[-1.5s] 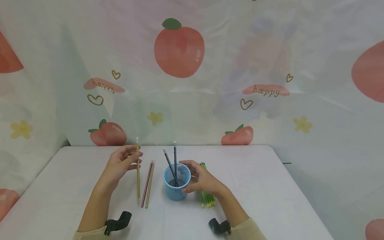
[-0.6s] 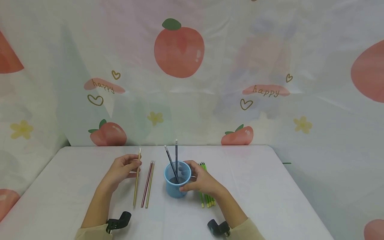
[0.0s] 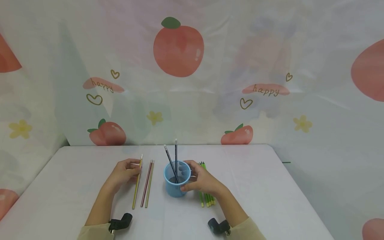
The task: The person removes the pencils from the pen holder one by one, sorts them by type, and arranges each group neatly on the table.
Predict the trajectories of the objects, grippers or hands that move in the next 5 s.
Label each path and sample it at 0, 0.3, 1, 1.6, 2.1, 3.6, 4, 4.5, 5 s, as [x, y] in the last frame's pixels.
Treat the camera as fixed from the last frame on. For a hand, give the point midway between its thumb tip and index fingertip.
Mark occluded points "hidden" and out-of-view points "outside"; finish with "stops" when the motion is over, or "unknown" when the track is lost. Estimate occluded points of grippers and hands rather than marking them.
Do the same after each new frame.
yellow striped pencil: [137, 182] [139, 183] [143, 187] stops
dark blue striped pencil: [171, 164] [171, 164] [171, 164] [171, 164] [171, 164] [168, 162] [166, 160] [163, 157] [157, 155]
left hand: [149, 165] [149, 167] [150, 166] [161, 160] [171, 162] [175, 161] [172, 158] [169, 155] [163, 152]

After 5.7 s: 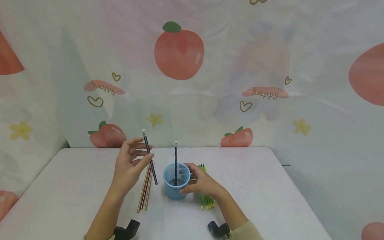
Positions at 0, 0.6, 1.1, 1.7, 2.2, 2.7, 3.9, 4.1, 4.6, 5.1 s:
dark blue striped pencil: [150, 157] [143, 160] [143, 165] [140, 168] [140, 171] [139, 176] [141, 185] [142, 191] stops
left hand: [155, 149] [151, 148] [151, 150] [150, 153] [150, 157] [150, 161] [152, 170] [151, 171] [152, 167] [160, 161]

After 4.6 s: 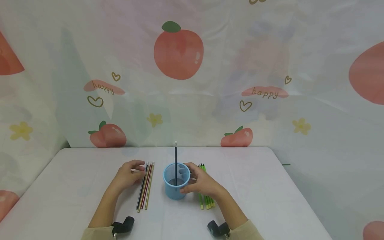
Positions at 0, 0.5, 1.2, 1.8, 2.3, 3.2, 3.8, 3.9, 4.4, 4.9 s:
dark blue striped pencil: [176, 163] [176, 163] [176, 163] [176, 163] [174, 164] [170, 160] [167, 157] [166, 158] [158, 160] [152, 159]
left hand: [152, 167] [160, 160] [178, 162] [186, 168] [185, 168] unknown

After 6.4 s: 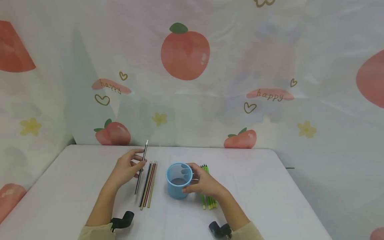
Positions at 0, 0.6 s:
dark blue striped pencil: [142, 167] [139, 183]
left hand: [153, 156] [151, 171]

